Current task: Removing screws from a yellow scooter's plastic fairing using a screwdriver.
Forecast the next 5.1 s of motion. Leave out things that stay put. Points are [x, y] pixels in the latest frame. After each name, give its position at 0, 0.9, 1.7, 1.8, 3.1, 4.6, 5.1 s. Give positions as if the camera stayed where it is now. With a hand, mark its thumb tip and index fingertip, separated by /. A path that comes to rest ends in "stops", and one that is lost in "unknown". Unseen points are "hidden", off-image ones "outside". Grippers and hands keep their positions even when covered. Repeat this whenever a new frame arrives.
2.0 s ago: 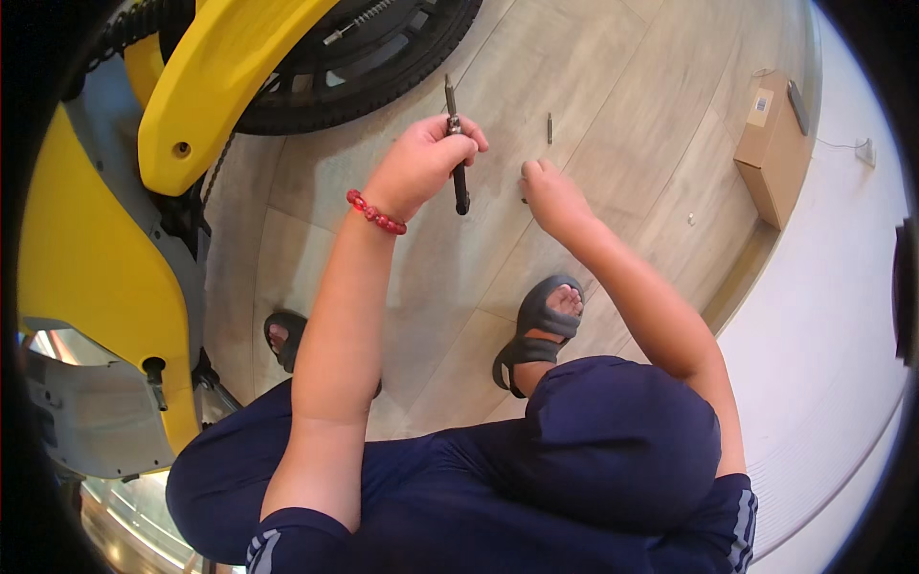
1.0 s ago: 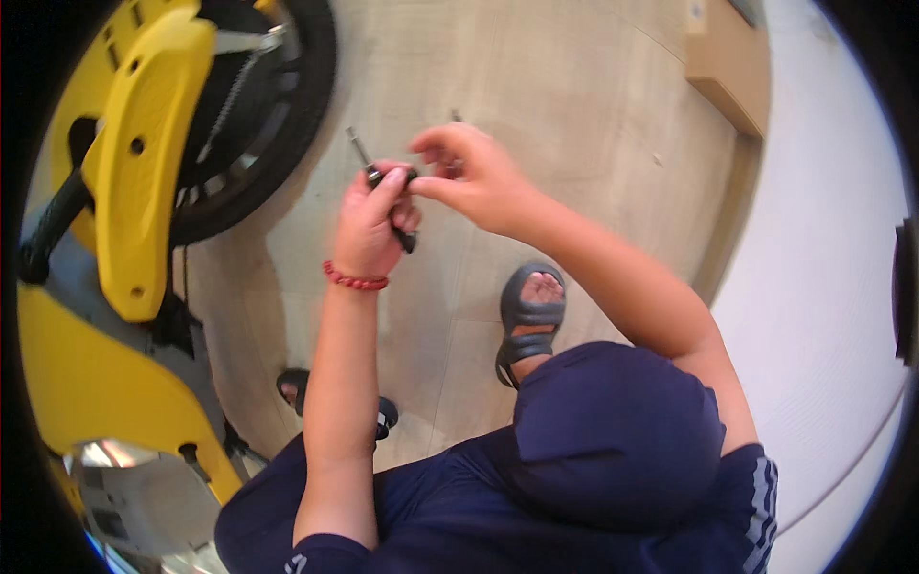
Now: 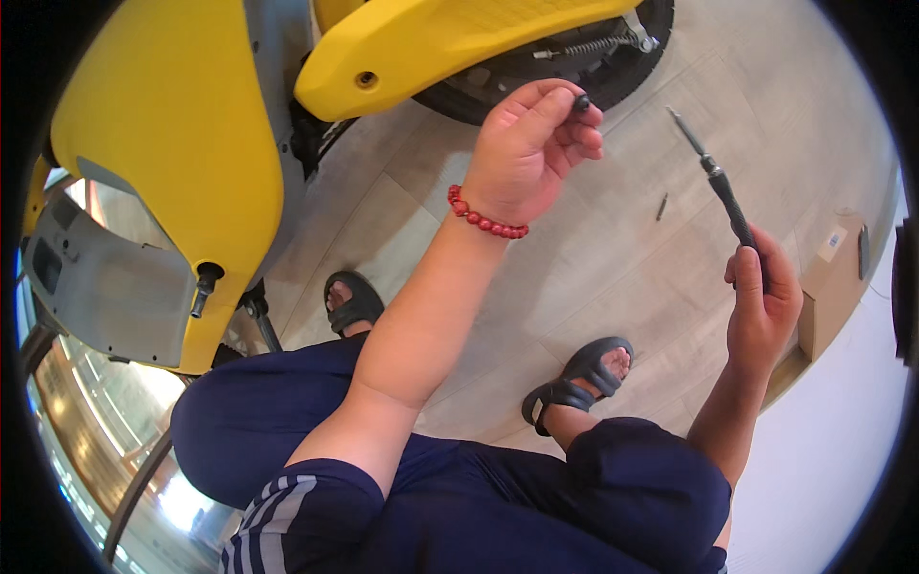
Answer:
L-shaped socket screwdriver with black grip: [722, 189] [682, 212] [629, 166] [577, 147] [451, 134] [449, 132] [436, 144]
small black screw: [580, 103] [601, 120] [520, 80] [464, 76] [396, 78] [379, 81] [365, 83]
left hand: [548, 93]/[576, 93] [568, 103]/[601, 119] [484, 74]/[513, 78] [433, 80]/[455, 78] [379, 95]/[412, 92] [401, 92]/[422, 97] [400, 84]/[417, 94]
right hand: [740, 248]/[738, 226] [701, 261]/[713, 243] [669, 238]/[672, 212] [633, 221]/[633, 188] [480, 192]/[473, 144] [470, 184]/[465, 176] [450, 193]/[443, 144]

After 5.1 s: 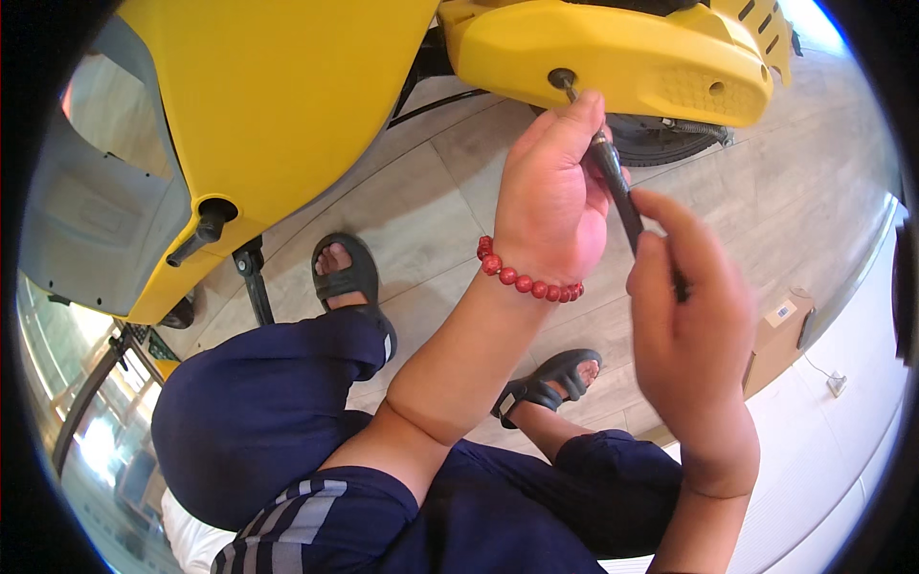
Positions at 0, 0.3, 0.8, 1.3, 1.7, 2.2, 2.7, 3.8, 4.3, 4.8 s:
L-shaped socket screwdriver with black grip: [616, 184] [627, 183] [645, 178] [657, 174] [657, 167] [656, 164] [649, 177] [651, 182] [653, 183] [663, 178]
left hand: [578, 95]/[594, 117] [573, 101]/[594, 110] [578, 101]/[607, 104] [577, 102]/[608, 100] [588, 91]/[623, 100] [578, 85]/[619, 102] [595, 97]/[635, 108] [601, 110]/[638, 113] [605, 117]/[648, 118] [614, 124]/[650, 109]
right hand: [639, 245]/[640, 197] [665, 237]/[675, 189] [690, 238]/[658, 212] [728, 229]/[685, 200] [693, 246]/[648, 303] [748, 215]/[708, 253] [693, 257]/[666, 302] [666, 256]/[634, 288] [720, 225]/[687, 250] [731, 230]/[692, 198]

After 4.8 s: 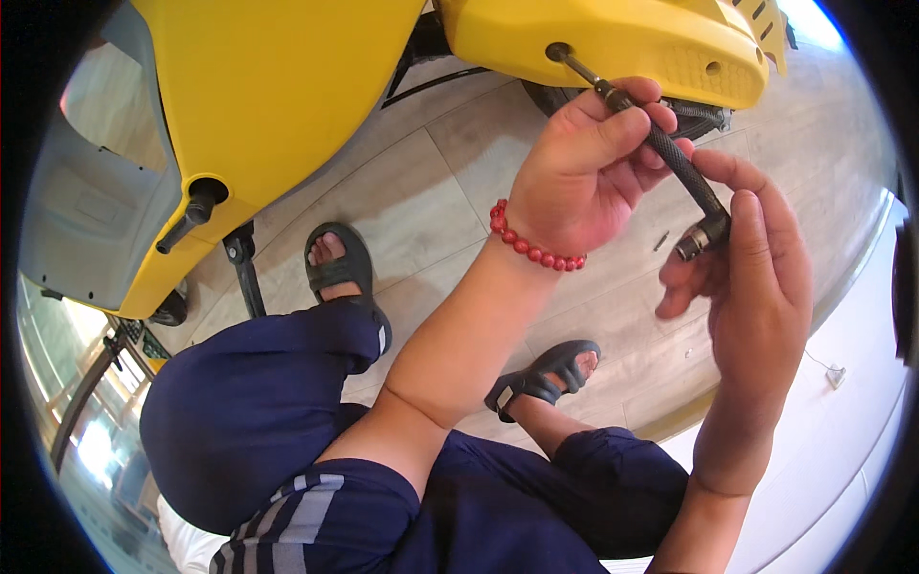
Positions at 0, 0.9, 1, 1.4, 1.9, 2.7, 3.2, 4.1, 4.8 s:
L-shaped socket screwdriver with black grip: [665, 148] [656, 141] [659, 141] [660, 144] [615, 152] [643, 146] [648, 139] [634, 146] [641, 151]
left hand: [612, 94]/[648, 81] [607, 93]/[650, 91] [598, 98]/[643, 91] [608, 90]/[653, 105] [578, 106]/[607, 140] [580, 104]/[615, 99] [593, 108]/[632, 104] [585, 85]/[627, 108] [582, 86]/[621, 103]
right hand: [736, 197]/[694, 167] [722, 191]/[679, 252] [711, 192]/[669, 235] [721, 194]/[709, 195] [648, 261]/[646, 200] [679, 226]/[700, 164] [706, 210]/[706, 185] [673, 201]/[631, 226] [703, 203]/[693, 155]

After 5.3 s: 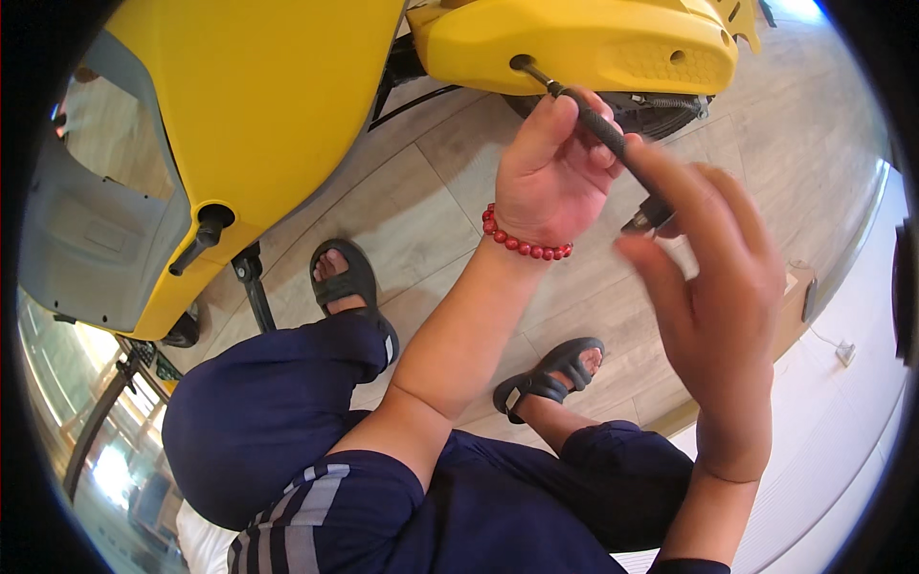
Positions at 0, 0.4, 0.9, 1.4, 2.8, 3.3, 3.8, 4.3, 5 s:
L-shaped socket screwdriver with black grip: [603, 132] [613, 129] [609, 130] [578, 140] [596, 139] [608, 154] [681, 241] [703, 284] outside
spare screwdriver bit: [655, 233] [655, 233] [655, 233] [655, 233] [655, 233] [655, 233] [655, 233] [689, 270] hidden
left hand: [551, 98]/[588, 105] [544, 99]/[592, 90] [550, 94]/[590, 99] [532, 87]/[573, 104] [537, 81]/[585, 104] [552, 81]/[590, 108] [691, 248]/[689, 253] [714, 299]/[702, 300] outside
right hand: [633, 215]/[635, 152] [688, 145]/[644, 159] [660, 205]/[652, 128] [594, 230]/[635, 186] [586, 184]/[640, 164] [728, 263]/[732, 155] [655, 237]/[666, 238] [687, 259]/[686, 251] [674, 487]/[672, 476]

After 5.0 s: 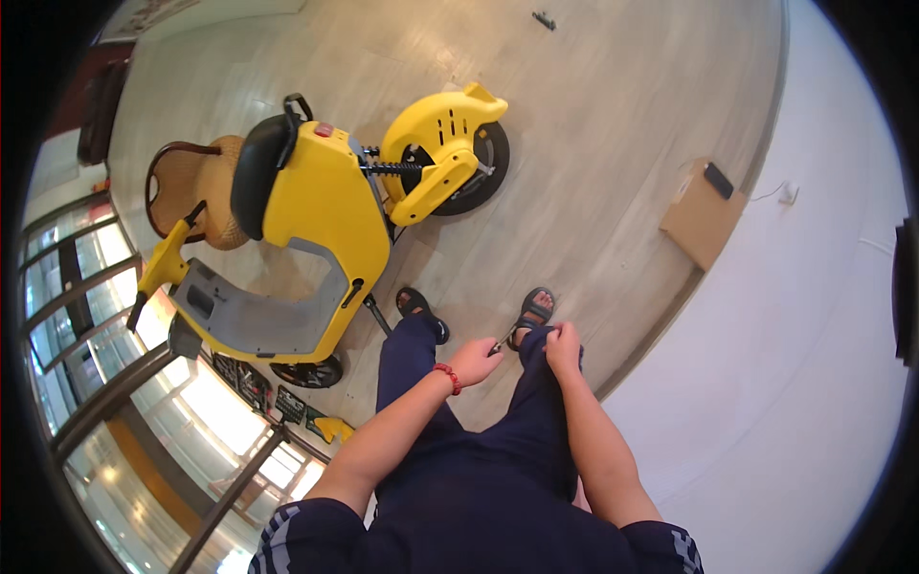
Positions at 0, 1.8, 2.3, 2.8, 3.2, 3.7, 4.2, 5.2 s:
L-shaped socket screwdriver with black grip: [494, 349] [482, 193] [391, 38] [432, 135] [377, 47] [309, 97] [313, 85] [249, 90]
left hand: [501, 353]/[495, 353] [485, 194]/[490, 203] [393, 38]/[402, 49] [439, 118]/[449, 131] [372, 36]/[391, 48] [300, 90]/[319, 95] [299, 98]/[309, 97] [243, 110]/[253, 105]
right hand: [556, 328]/[557, 325] [677, 9]/[673, 11] outside outside outside outside [182, 89]/[187, 91] [180, 163]/[187, 158]

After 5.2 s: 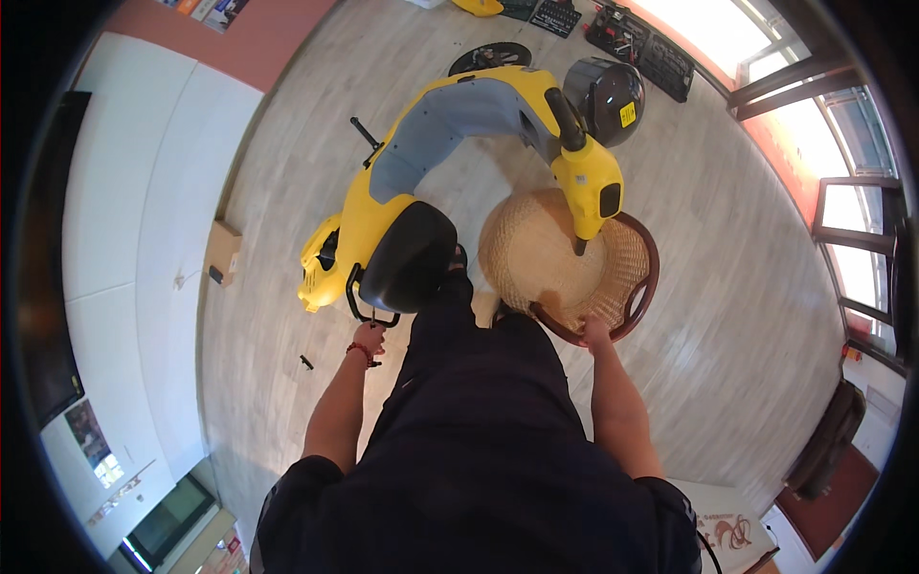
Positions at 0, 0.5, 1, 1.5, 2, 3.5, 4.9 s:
L-shaped socket screwdriver with black grip: [372, 342] [361, 308] [358, 344] [369, 340] [356, 349] [289, 301] [243, 217]
yellow electric scooter: [392, 201] [392, 201] [396, 208] [394, 210] [392, 209] [384, 153] [373, 113]
left hand: [383, 328]/[382, 329] [374, 295]/[377, 296] [361, 324]/[360, 328] [371, 326]/[367, 323] [360, 335]/[349, 335] [295, 290]/[297, 298] [248, 216]/[243, 225]
right hand: [584, 317]/[576, 319] [578, 311]/[585, 305] [592, 255]/[607, 239] [582, 257]/[593, 248] [582, 251]/[589, 243] [590, 169]/[597, 163] outside

